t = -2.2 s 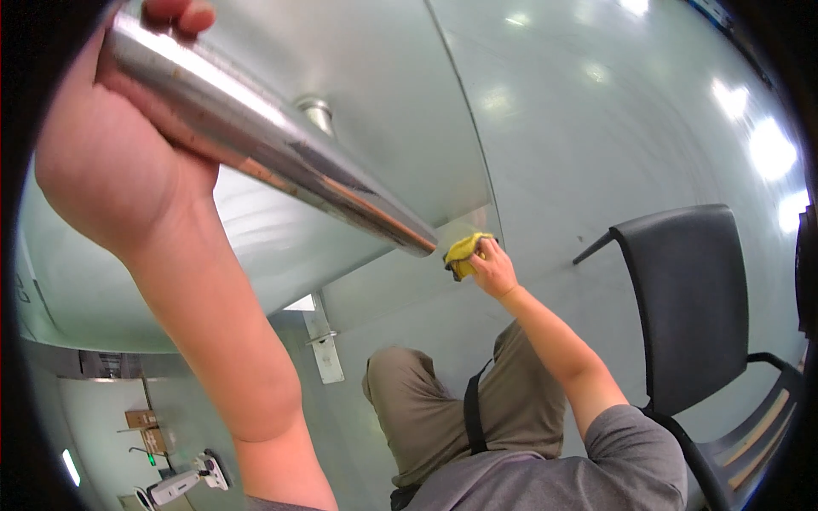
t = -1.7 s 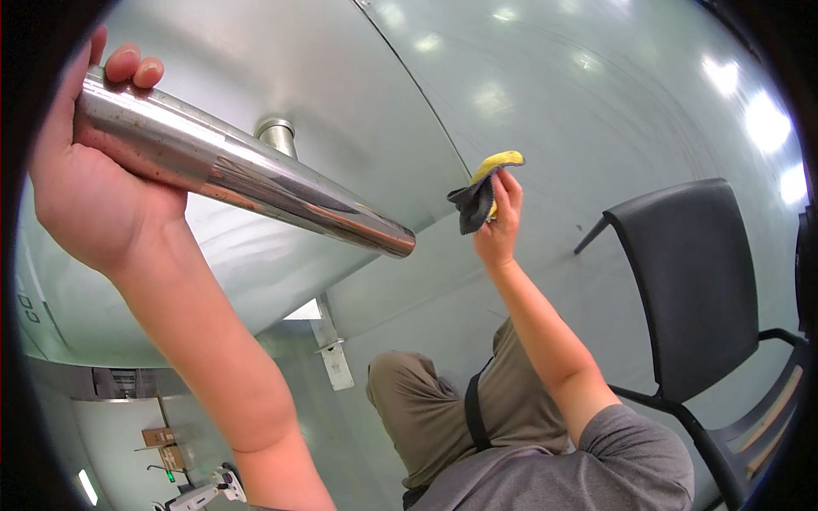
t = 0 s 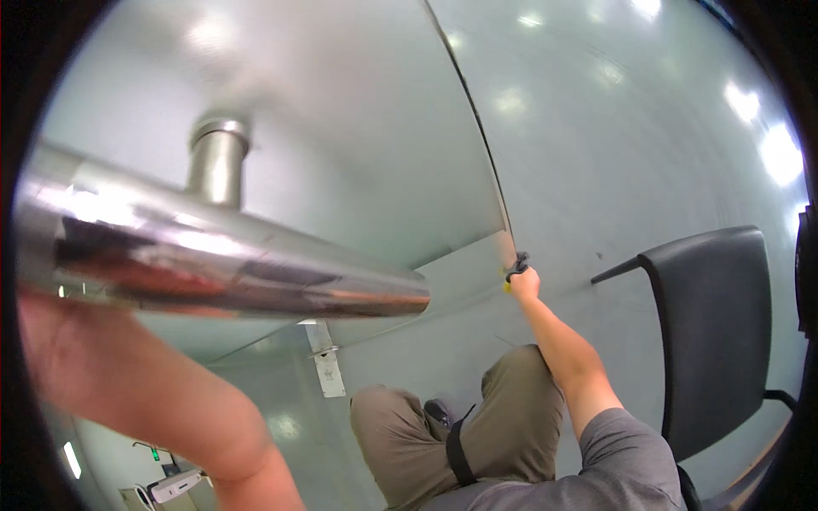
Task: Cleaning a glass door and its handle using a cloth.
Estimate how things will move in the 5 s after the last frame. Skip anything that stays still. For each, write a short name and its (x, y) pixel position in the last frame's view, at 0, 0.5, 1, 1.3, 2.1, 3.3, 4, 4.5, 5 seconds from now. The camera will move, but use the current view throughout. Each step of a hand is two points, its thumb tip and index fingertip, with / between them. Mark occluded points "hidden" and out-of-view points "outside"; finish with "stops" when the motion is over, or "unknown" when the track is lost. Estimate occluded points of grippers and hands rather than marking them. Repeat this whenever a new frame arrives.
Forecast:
yellow and grey cleaning cloth: (516, 268) (498, 236) (411, 257) (388, 273) hidden (249, 332) (214, 361) (288, 352) (296, 349)
frosted glass door with steel handle: hidden hidden (120, 344) (87, 379) (142, 348) (262, 196) (309, 227) (319, 236) (331, 226)
right hand: (512, 274)/(515, 269) (461, 266)/(466, 252) (430, 265)/(417, 271) (425, 276)/(397, 278) (341, 313)/(319, 314) (569, 139)/(551, 117) (568, 121)/(568, 106) (558, 124)/(560, 114) (571, 123)/(592, 114)

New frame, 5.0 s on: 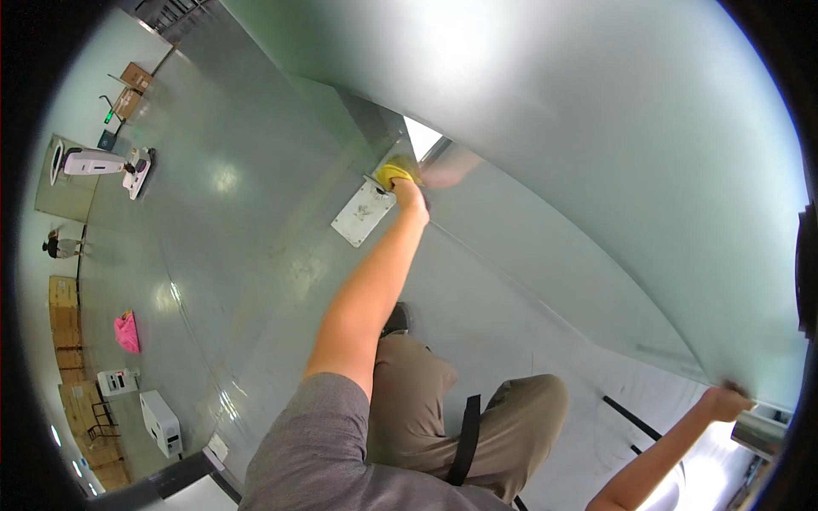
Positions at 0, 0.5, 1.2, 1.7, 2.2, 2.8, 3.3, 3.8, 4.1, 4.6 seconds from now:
yellow and grey cleaning cloth: (392, 175) (322, 123) (357, 150) (376, 146) (474, 226) (392, 147) (601, 313) (670, 373) (645, 356) (442, 206)
frosted glass door with steel handle: (562, 141) (551, 149) (544, 150) (545, 145) (586, 159) (581, 104) (609, 148) (615, 150) (598, 167) (616, 192)
left hand: (389, 168)/(391, 165) (318, 121)/(334, 116) (369, 149)/(378, 141) (401, 153)/(394, 143) (477, 220)/(484, 212) (450, 164)/(437, 150) (602, 302)/(607, 294) (672, 362)/(675, 366) (638, 331)/(644, 330) (441, 200)/(449, 192)
right hand: (744, 382)/(748, 391) (739, 397)/(742, 408) (741, 387)/(744, 395) (740, 380)/(745, 388) (734, 363)/(731, 363) (741, 385)/(740, 371) (748, 390)/(732, 367) (753, 399)/(733, 381) (746, 385)/(742, 368) (737, 380)/(738, 380)

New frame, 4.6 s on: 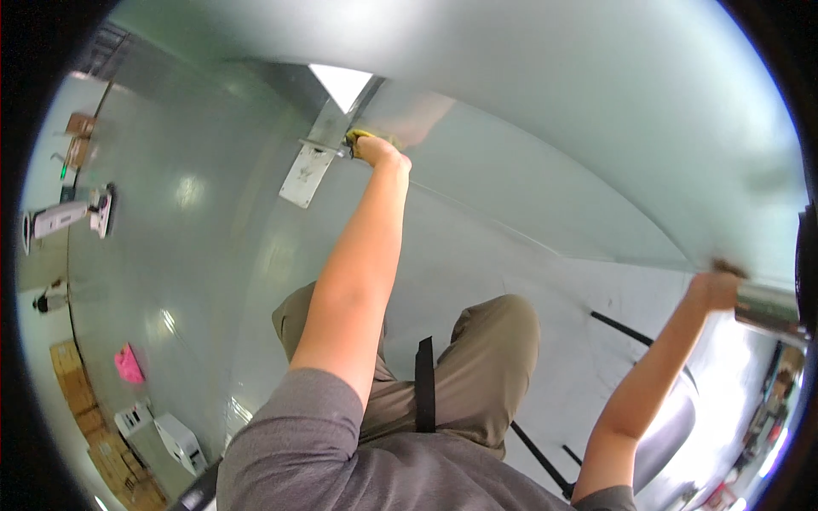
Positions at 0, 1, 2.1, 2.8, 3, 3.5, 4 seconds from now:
yellow and grey cleaning cloth: (358, 142) (558, 245) (543, 48) hidden hidden hidden outside
frosted glass door with steel handle: (524, 77) (557, 116) (529, 8) outside hidden hidden hidden
left hand: (354, 136)/(362, 127) (545, 225)/(561, 225) (587, 121)/(607, 67) unknown
right hand: (727, 263)/(729, 264) (750, 282)/(747, 257) (728, 246)/(720, 232) (695, 271)/(684, 261) (650, 311)/(641, 322) unknown

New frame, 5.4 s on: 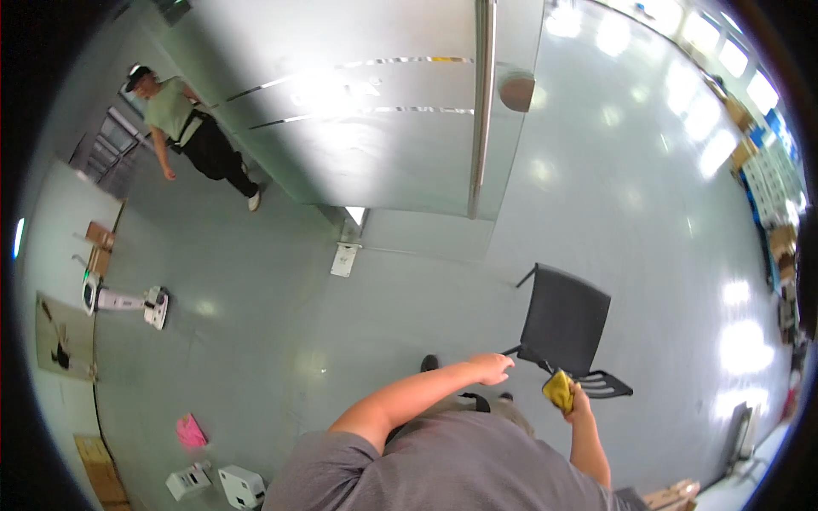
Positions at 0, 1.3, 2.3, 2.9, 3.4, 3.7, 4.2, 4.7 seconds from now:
yellow and grey cleaning cloth: (559, 390) (595, 446) (632, 380) (622, 295) (626, 243) (564, 158) (351, 72) (222, 41)
frosted glass door with steel handle: (371, 96) (371, 96) (371, 96) (359, 96) (365, 95) (276, 171) (243, 225) (205, 267)
black slat-back chair: (565, 332) (448, 362) (417, 407) stops
left hand: (508, 377)/(513, 363) (411, 427)/(414, 420) (453, 453)/(447, 444) (485, 43)/(452, 44) (461, 47)/(456, 55) (385, 103)/(379, 106) (263, 231)/(265, 233) (252, 254)/(251, 262)
right hand: (572, 382)/(565, 383) (608, 438)/(602, 437) (633, 368)/(631, 371) (625, 286)/(622, 288) (618, 238)/(617, 239) (562, 155)/(561, 158) (364, 56)/(348, 66) (246, 50)/(218, 59)

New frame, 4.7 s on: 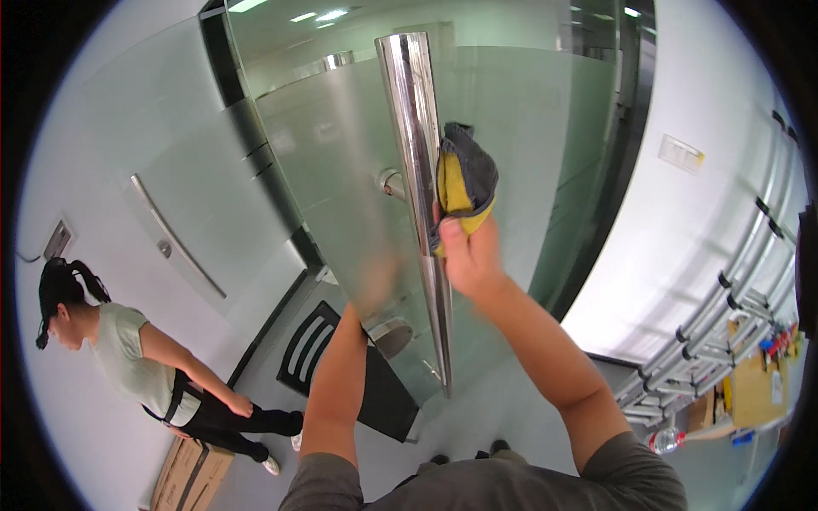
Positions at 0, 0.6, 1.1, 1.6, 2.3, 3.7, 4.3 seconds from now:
yellow and grey cleaning cloth: (465, 181) (462, 115) (527, 39) hidden hidden hidden hidden
frosted glass door with steel handle: (447, 211) (477, 192) (488, 153) (512, 164) (495, 167) (434, 235) (467, 253)
left hand: (400, 261)/(404, 260) (377, 242)/(417, 239) (374, 279)/(410, 267) (357, 358)/(395, 328) (332, 403)/(379, 374) outside outside/(284, 496)
right hand: (446, 217)/(442, 192) (456, 116)/(465, 85) (524, 39)/(534, 7) unknown

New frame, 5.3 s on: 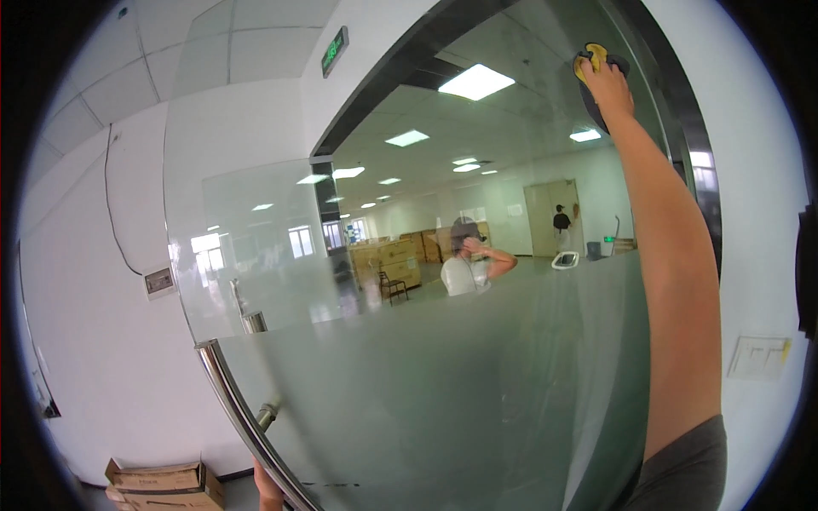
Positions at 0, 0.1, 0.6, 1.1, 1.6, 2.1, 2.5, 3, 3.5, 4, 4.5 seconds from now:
yellow and grey cleaning cloth: (598, 79) (597, 71) (248, 142) (428, 69) (613, 99) (333, 139) (285, 205) (624, 127) (616, 132) (262, 229) (269, 300)
frosted glass door with steel handle: (447, 339) (456, 338) (434, 336) (434, 340) (455, 325) (447, 335) (481, 339) (475, 323) (438, 336) (432, 349) (458, 334)
left hand: (253, 456)/(268, 457) (257, 453)/(272, 454) (264, 445)/(283, 443) (262, 446)/(279, 444) (255, 451)/(266, 453) (259, 450)/(269, 449) (256, 448)/(267, 449) (250, 447)/(262, 445) (259, 449)/(270, 448) (261, 447)/(279, 447) (261, 446)/(272, 448)
right hand: (583, 59)/(599, 52) (565, 44)/(582, 39) (236, 149)/(240, 117) (417, 54)/(431, 32) (601, 79)/(610, 74) (326, 145)/(333, 127) (270, 210)/(268, 185) (611, 102)/(621, 93) (599, 109)/(614, 98) (256, 228)/(258, 201) (262, 311)/(254, 285)

